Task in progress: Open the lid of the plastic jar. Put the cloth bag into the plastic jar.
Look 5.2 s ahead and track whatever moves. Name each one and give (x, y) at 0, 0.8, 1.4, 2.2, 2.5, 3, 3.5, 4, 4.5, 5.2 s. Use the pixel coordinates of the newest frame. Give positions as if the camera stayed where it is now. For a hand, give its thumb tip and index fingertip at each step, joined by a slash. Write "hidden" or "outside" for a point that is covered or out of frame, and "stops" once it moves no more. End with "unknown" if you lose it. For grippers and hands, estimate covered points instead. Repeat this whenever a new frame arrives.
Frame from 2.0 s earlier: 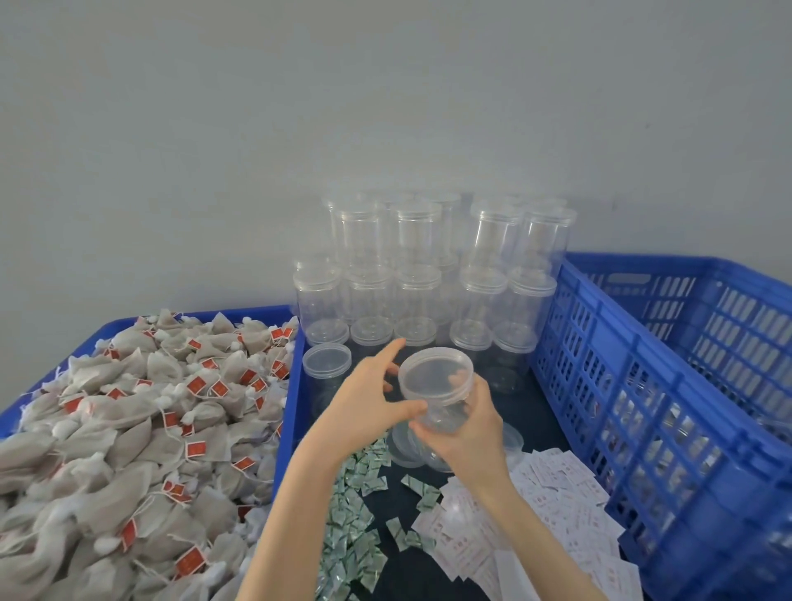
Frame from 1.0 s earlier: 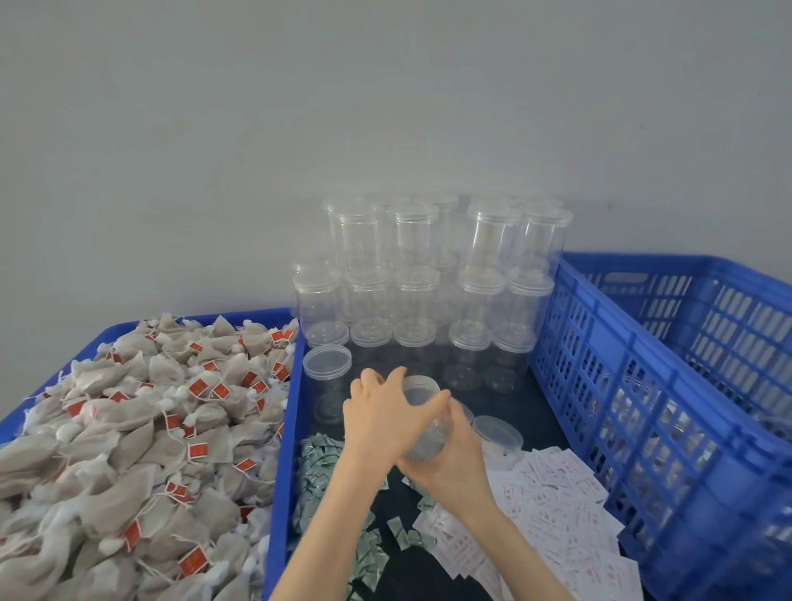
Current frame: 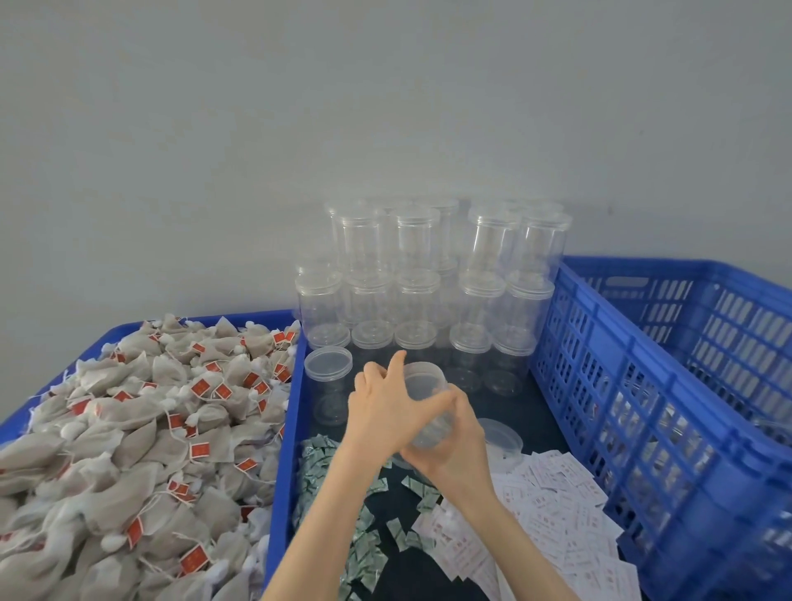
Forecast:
clear plastic jar: (424, 416) (423, 423) (438, 421) (495, 417) (512, 403) (502, 401) (399, 422) (332, 458) (320, 470) (321, 463)
translucent round jar lid: (418, 388) (418, 399) (430, 393) (460, 368) (463, 377) (467, 393) (472, 409) stops
left hand: (454, 389)/(400, 339) (442, 424)/(418, 353) (464, 392)/(422, 369) (488, 378)/(458, 351) (487, 415)/(476, 405) (477, 411)/(474, 406) (348, 384)/(351, 376) (252, 445)/(258, 424) (253, 426)/(256, 425) (277, 366)/(281, 357)
right hand: (388, 442)/(425, 390) (391, 454)/(427, 398) (406, 444)/(452, 393) (462, 441)/(502, 391) (481, 429)/(520, 380) (464, 425)/(505, 377) (364, 450)/(405, 390) (300, 492)/(341, 420) (288, 508)/(329, 433) (290, 501)/(330, 430)

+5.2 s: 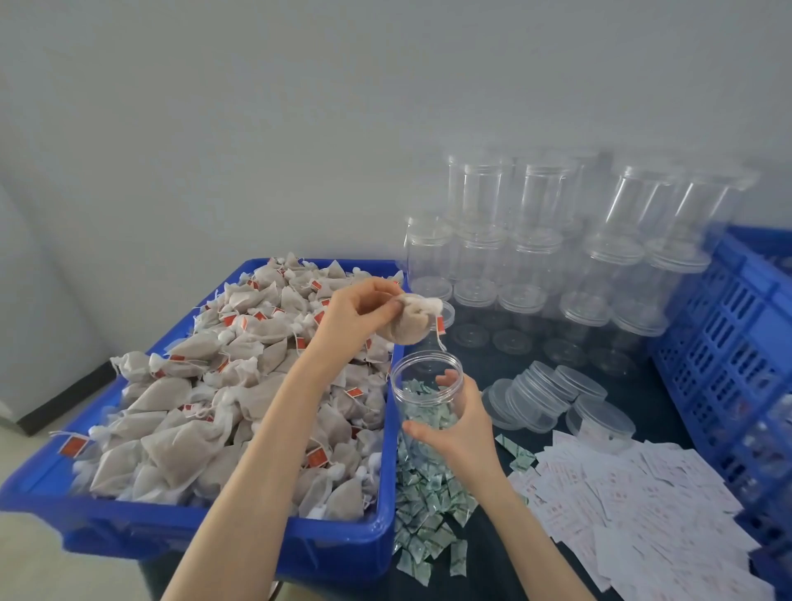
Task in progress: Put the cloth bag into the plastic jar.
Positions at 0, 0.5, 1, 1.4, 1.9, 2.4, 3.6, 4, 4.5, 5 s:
cloth bag with red tag: (410, 318) (428, 427) (428, 431) (430, 431) (428, 431) (427, 426) hidden hidden hidden hidden
cloth bag with red tag: hidden hidden hidden hidden hidden (393, 311) (436, 412) (436, 415) (431, 414) (428, 416)
cloth bag with red tag: hidden hidden hidden hidden hidden hidden hidden hidden (371, 340) (407, 291)
left hand: (399, 303)/(407, 294) (425, 351)/(435, 350) (371, 398)/(372, 387) (374, 376)/(380, 375) (368, 393)/(372, 390) (377, 302)/(384, 304) (363, 361)/(368, 358) (351, 369)/(354, 360) (355, 332)/(360, 325) (392, 283)/(398, 269)

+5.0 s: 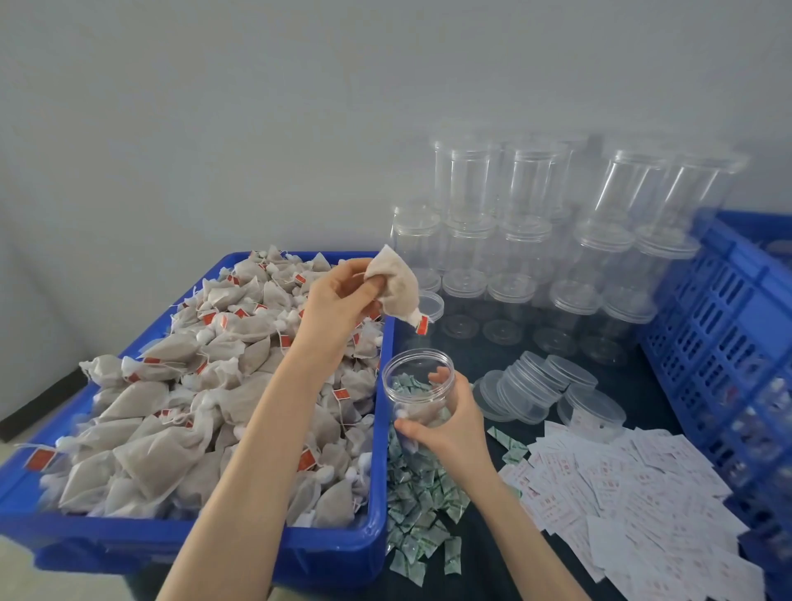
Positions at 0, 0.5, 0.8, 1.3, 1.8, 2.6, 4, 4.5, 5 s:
clear plastic jar: (420, 398) (435, 394) (433, 392) (439, 394) (435, 397) (431, 397) (437, 397) stops
cloth bag with red tag: (395, 285) (440, 379) (447, 386) (453, 391) (450, 394) (449, 399) hidden hidden hidden
cloth bag with red tag: hidden hidden hidden hidden hidden (424, 369) (435, 396) stops
left hand: (379, 276)/(384, 262) (440, 363)/(440, 359) (433, 378)/(449, 377) (345, 382)/(350, 375) (353, 367)/(355, 361) (410, 357)/(438, 356) (352, 374)/(362, 365) (336, 381)/(339, 378) (348, 361)/(355, 351)
right hand: (394, 427)/(429, 375) (403, 418)/(438, 366) (403, 419)/(441, 362) (410, 425)/(448, 374) (408, 427)/(444, 376) (403, 430)/(439, 374) (408, 428)/(449, 371) stops

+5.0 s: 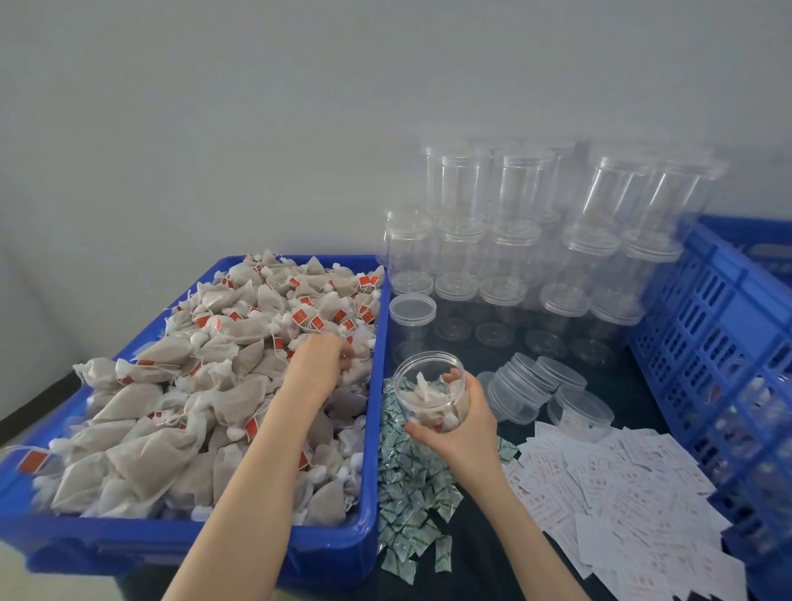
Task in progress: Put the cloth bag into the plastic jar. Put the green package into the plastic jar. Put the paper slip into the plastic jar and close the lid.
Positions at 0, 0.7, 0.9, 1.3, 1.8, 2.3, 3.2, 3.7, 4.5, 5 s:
clear plastic jar: (432, 399) (419, 402) (419, 402) (429, 401) (429, 411) (490, 403) (511, 405) (512, 409) (531, 420) (598, 416)
cloth bag with red tag: hidden (378, 302) (405, 322) (435, 382) (432, 408) (491, 407) (514, 407) (513, 413) (532, 425) (603, 426)
small green packet: hidden hidden hidden hidden hidden hidden hidden (452, 352) (532, 396) (595, 404)
left hand: (341, 363)/(348, 353) (378, 306)/(380, 283) (401, 327)/(408, 304) (424, 369)/(435, 366) (434, 395)/(436, 411) (443, 345)/(454, 344) (429, 387)/(436, 380) (442, 329)/(445, 332) (516, 380)/(514, 378) (533, 387)/(532, 387)
right hand: (401, 432)/(443, 372) (392, 435)/(427, 381) (392, 433)/(429, 378) (398, 431)/(438, 375) (396, 441)/(429, 385) (455, 432)/(495, 383) (478, 433)/(519, 386) (479, 438)/(520, 388) (490, 443)/(534, 392) (556, 441)/(606, 398)

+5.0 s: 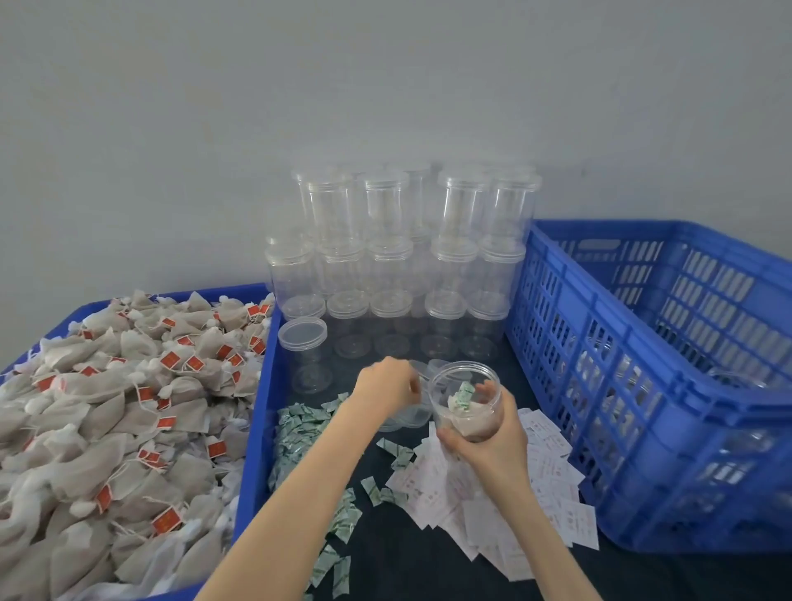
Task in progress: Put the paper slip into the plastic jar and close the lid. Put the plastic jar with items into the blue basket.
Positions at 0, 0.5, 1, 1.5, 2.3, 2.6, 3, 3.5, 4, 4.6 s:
clear plastic jar: (467, 408) (489, 407) (492, 408) (491, 409) (465, 413) (462, 409) (455, 404) (442, 398) (458, 370) (630, 167)
cloth bag with red tag: (471, 415) (493, 414) (495, 414) (494, 414) hidden hidden hidden hidden hidden hidden
small green packet: (463, 397) (487, 395) (489, 397) (488, 397) hidden hidden hidden hidden hidden hidden
white printed paper slip: hidden hidden (443, 432) (437, 421) (461, 398) (457, 396) (453, 393) (443, 383) (451, 349) hidden
left hand: (416, 391)/(416, 392) (467, 455)/(454, 456) (470, 460)/(458, 451) (437, 419)/(436, 425) (442, 382)/(453, 370) (460, 367)/(461, 357) (464, 420)/(442, 348) (464, 415)/(442, 346) (467, 371)/(422, 298) (481, 376)/(496, 359)
right hand: (435, 438)/(471, 389) (458, 435)/(495, 387) (459, 435)/(498, 387) (458, 435)/(496, 390) (428, 442)/(468, 388) (428, 442)/(465, 388) (425, 437)/(459, 379) (421, 394)/(447, 340) (434, 351)/(450, 311) (631, 89)/(664, 135)

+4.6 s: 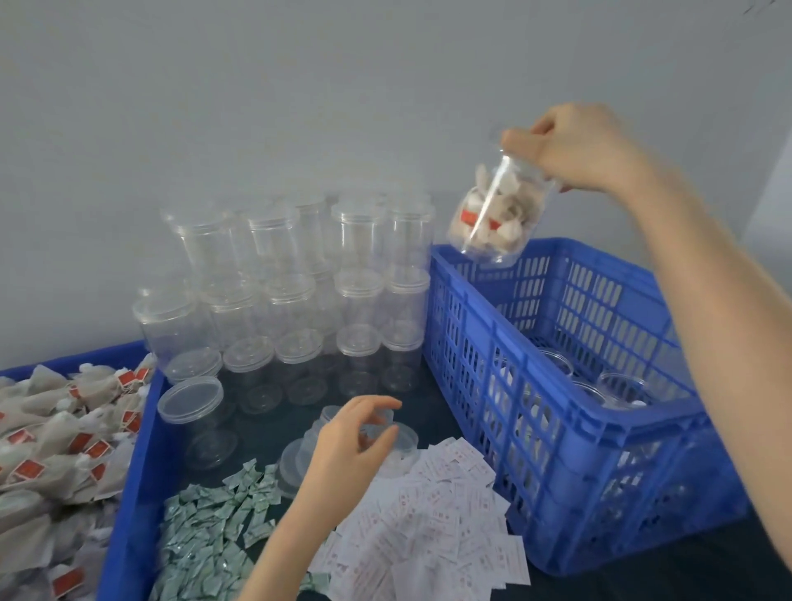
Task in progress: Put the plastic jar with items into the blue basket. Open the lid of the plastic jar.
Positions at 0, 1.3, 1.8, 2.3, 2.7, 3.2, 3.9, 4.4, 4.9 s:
clear plastic jar: (501, 204) (589, 391) (587, 389) (587, 389) hidden hidden hidden hidden hidden
clear plastic jar with lid: (202, 423) (202, 423) (202, 423) (202, 423) (202, 423) (202, 423) (203, 431) (237, 406) (288, 426)
left hand: (390, 427)/(403, 407) (399, 421)/(411, 407) (387, 410)/(400, 399) (353, 398)/(365, 383) (255, 377)/(245, 357) (216, 411)/(153, 393) (223, 407)/(173, 390) (253, 382)/(221, 340) (310, 398)/(305, 351)
right hand: (491, 131)/(528, 171) (566, 354)/(588, 348) (574, 371)/(573, 332) (567, 348)/(559, 311) (446, 289)/(449, 287) (297, 446)/(291, 436) (304, 490)/(296, 477) (270, 445)/(288, 379) (252, 456)/(280, 399)

